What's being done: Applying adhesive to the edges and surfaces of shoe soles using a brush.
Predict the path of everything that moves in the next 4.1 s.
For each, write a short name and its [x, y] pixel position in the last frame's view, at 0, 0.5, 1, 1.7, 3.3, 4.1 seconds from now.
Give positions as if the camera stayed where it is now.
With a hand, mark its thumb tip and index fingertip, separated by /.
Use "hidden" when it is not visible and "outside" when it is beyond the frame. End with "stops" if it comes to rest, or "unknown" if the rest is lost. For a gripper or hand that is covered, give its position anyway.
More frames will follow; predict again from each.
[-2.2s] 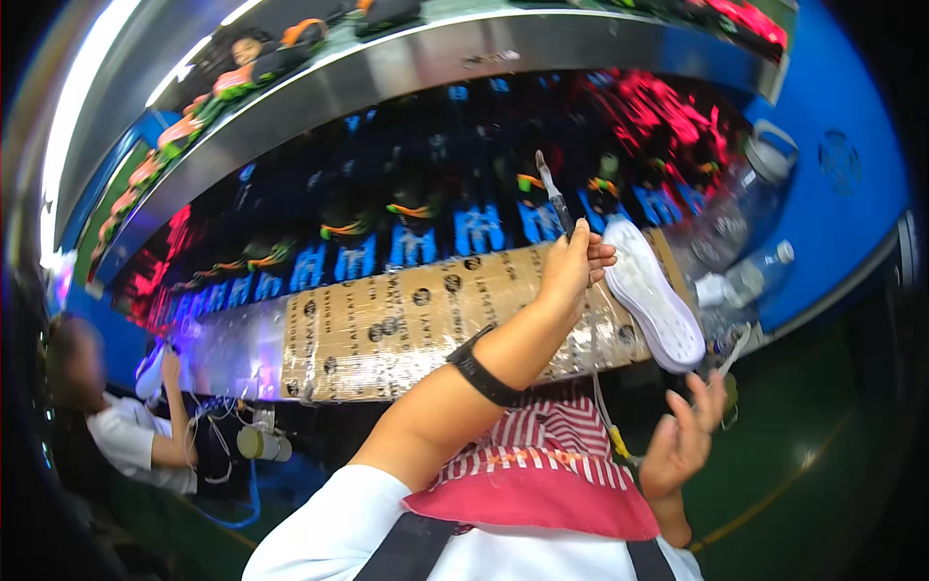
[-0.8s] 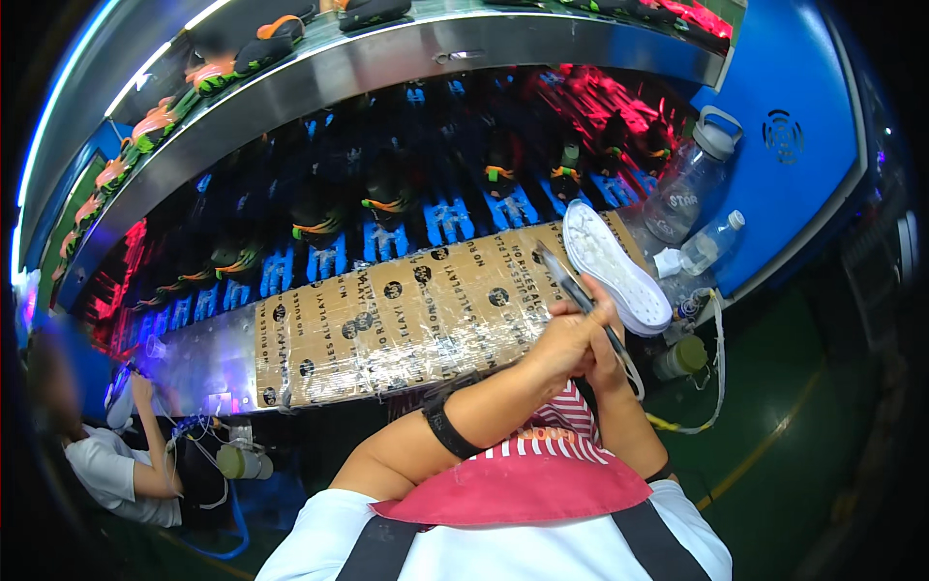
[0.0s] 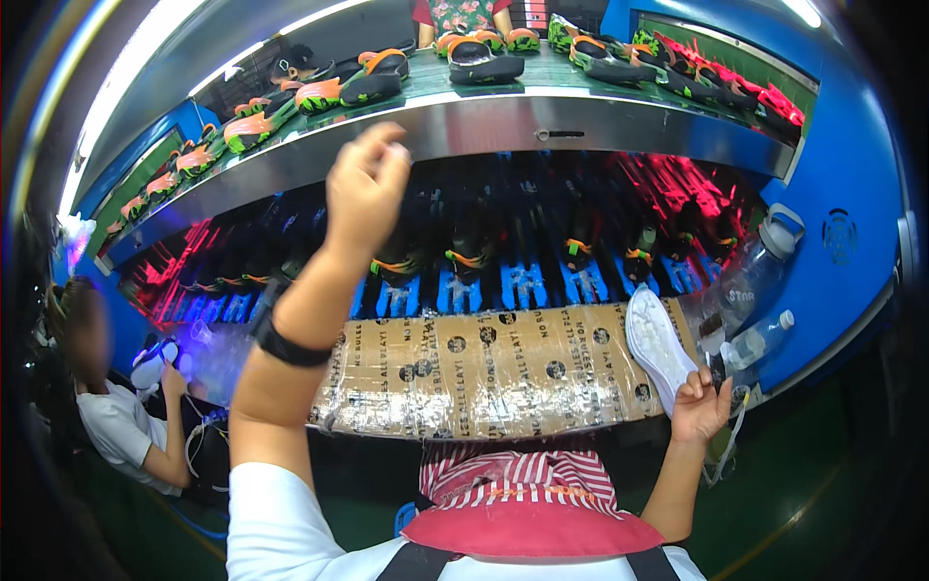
glue brush with feed tube: [716, 369] [687, 357] [673, 358] [618, 349] [515, 381] [494, 410]
black sole with orange and green trim: [319, 96] [322, 90] [298, 183] [432, 366] [484, 388] [456, 386]
left hand: [398, 152]/[398, 134] [322, 101]/[305, 87] [302, 300]/[289, 296] [380, 397]/[408, 393] [461, 406]/[497, 404] [436, 403]/[470, 400]
right hand: [729, 380]/[717, 360] [696, 372]/[693, 352] [681, 374]/[681, 349] [631, 353]/[624, 342] [515, 390]/[516, 373] [489, 415]/[486, 399]

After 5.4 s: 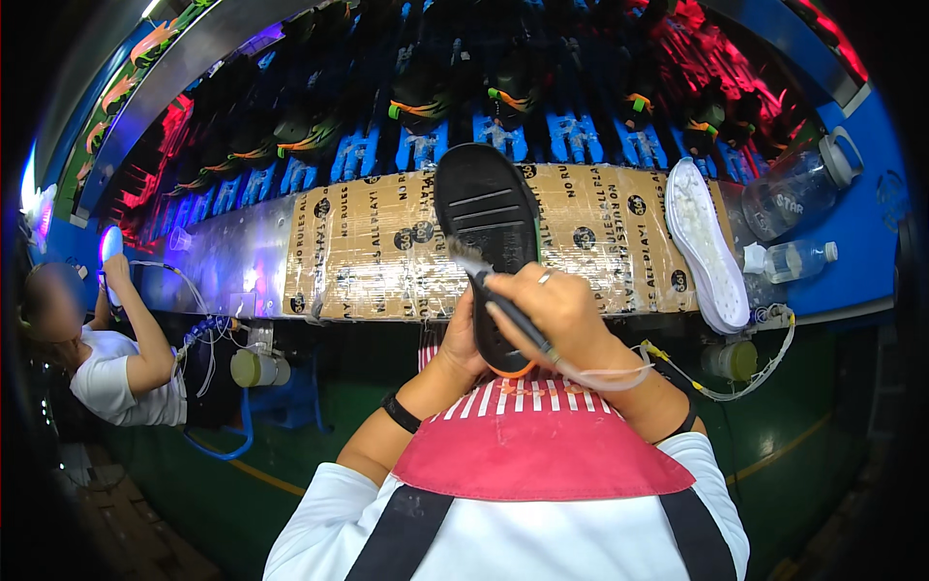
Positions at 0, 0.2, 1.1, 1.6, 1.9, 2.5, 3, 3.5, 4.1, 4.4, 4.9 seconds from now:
glue brush with feed tube: [496, 293] [506, 292] [503, 289] [489, 314] [492, 317] [494, 353] [489, 338] [498, 367] [526, 290] [568, 254] [550, 249]
black sole with orange and green trim: [491, 254] [482, 253] [458, 245] [421, 226] [407, 222] [461, 229] [510, 244] [520, 280] [473, 215] [424, 228] [461, 275]
left hand: [463, 282]/[508, 278] [460, 278]/[507, 274] [433, 271]/[489, 260] [400, 261]/[471, 235] [385, 257]/[458, 227] [408, 252]/[458, 241] [444, 251]/[477, 255] [473, 268]/[492, 273] [434, 227]/[461, 224] [361, 234]/[416, 206] [421, 285]/[484, 270]
right hand: [503, 306]/[499, 282] [507, 307]/[505, 280] [502, 309]/[501, 283] [488, 327]/[481, 303] [495, 331]/[483, 311] [499, 361]/[484, 341] [495, 351]/[482, 330] [504, 375]/[489, 358] [538, 311]/[531, 284] [578, 273]/[574, 247] [557, 260]/[553, 242]

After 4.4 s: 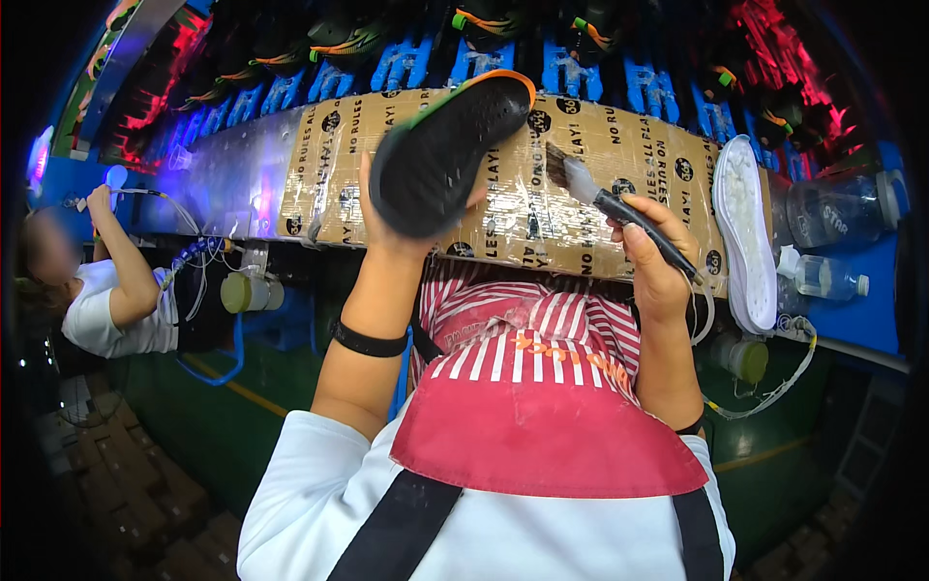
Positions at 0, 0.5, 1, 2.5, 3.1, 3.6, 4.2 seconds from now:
glue brush with feed tube: [615, 208] [596, 198] [578, 167] [566, 186] [510, 256] [517, 261] [510, 286]
black sole with orange and green trim: [447, 150] [483, 208] [516, 219] [511, 225] [495, 193] [462, 167] [427, 134]
left hand: [372, 149]/[442, 124] [436, 214]/[510, 206] [454, 224]/[536, 224] [452, 227]/[521, 222] [437, 219]/[503, 211] [410, 199]/[506, 176] [369, 180]/[481, 140]
right hand: [623, 232]/[622, 201] [603, 212]/[599, 190] [569, 173]/[582, 155] [554, 198]/[564, 168] [508, 262]/[505, 236] [515, 275]/[513, 245] [518, 302]/[505, 269]

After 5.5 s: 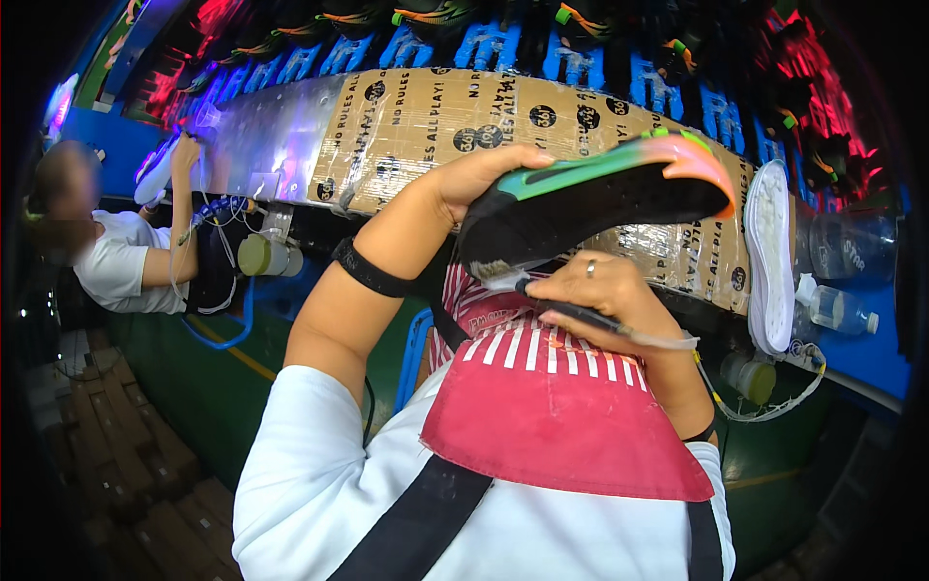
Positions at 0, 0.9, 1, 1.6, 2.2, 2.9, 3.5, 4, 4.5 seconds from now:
glue brush with feed tube: [549, 298] [550, 294] [552, 300] [560, 277] [676, 198] [680, 224] [700, 218] [707, 234] [697, 234]
black sole with orange and green trim: [595, 200] [552, 237] [550, 236] [538, 214] [555, 211] [516, 125] hidden hidden hidden
left hand: [540, 149]/[566, 172] [568, 187]/[563, 207] [566, 189]/[562, 208] [540, 163]/[534, 190] [519, 181]/[553, 205] [433, 167]/[403, 126] unknown
right hand: [554, 313]/[543, 284] [560, 322]/[549, 300] [562, 325]/[548, 305] [570, 307]/[552, 284] [661, 206]/[666, 190] [672, 230]/[682, 209] [694, 225]/[698, 207] [704, 239]/[707, 225] [693, 237]/[697, 221]

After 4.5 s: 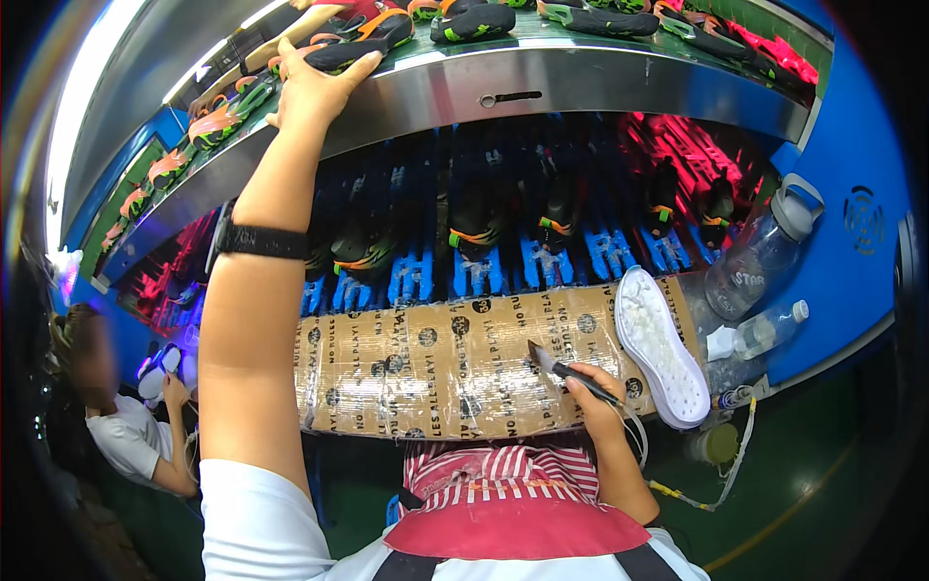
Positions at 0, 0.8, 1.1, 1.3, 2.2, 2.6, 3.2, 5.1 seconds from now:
glue brush with feed tube: [572, 375] [568, 372] [559, 371] [566, 368] [565, 361] [583, 360] [572, 374] [445, 451]
black sole with orange and green trim: [348, 51] [305, 67] [307, 69] [307, 69] [307, 69] [307, 69] hidden hidden
black sole with orange and green trim: [228, 118] [228, 118] [228, 118] [199, 131] [192, 91] [331, 267] [436, 359] [457, 370]
left hand: [372, 59]/[295, 41] [304, 82]/[264, 76] [251, 77]/[224, 82] [249, 97]/[238, 76] [220, 111]/[208, 113] [350, 387]/[338, 379] [395, 400]/[401, 382] [442, 402]/[477, 401]
right hand: [567, 380]/[570, 365] [563, 379]/[566, 365] [558, 377]/[561, 364] [564, 375]/[568, 363] [564, 371]/[565, 353] [585, 369]/[584, 351] [580, 379]/[570, 360] [454, 442]/[446, 425]

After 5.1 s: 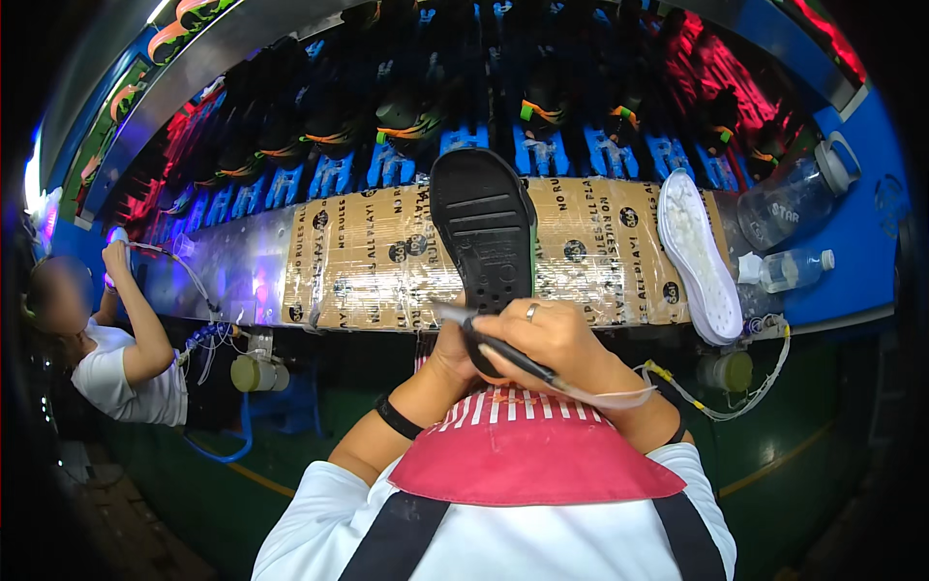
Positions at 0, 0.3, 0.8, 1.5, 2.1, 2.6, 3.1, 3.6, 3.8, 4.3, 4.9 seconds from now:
glue brush with feed tube: [491, 338] [484, 339] [499, 301] [486, 321] [491, 317] [489, 349] [493, 346] [485, 356] [487, 368] [486, 355] [511, 355]
black sole with orange and green trim: [486, 254] [460, 241] [461, 252] [460, 243] [415, 235] [420, 221] [501, 248] [528, 271] [523, 282] [520, 308] [461, 245]
left hand: [471, 288]/[511, 288] [447, 279]/[500, 271] [442, 284]/[485, 268] [437, 287]/[489, 267] [401, 272]/[465, 243] [386, 263]/[464, 246] [442, 264]/[476, 261] [469, 268]/[496, 269] [471, 274]/[495, 276] [482, 288]/[499, 291] [429, 249]/[461, 253]
right hand: [500, 328]/[496, 304] [492, 342]/[488, 322] [508, 313]/[508, 286] [493, 329]/[488, 304] [491, 337]/[485, 314] [491, 357]/[477, 334] [497, 369]/[482, 343] [488, 374]/[475, 351] [497, 381]/[481, 358] [490, 377]/[475, 356] [522, 368]/[508, 344]

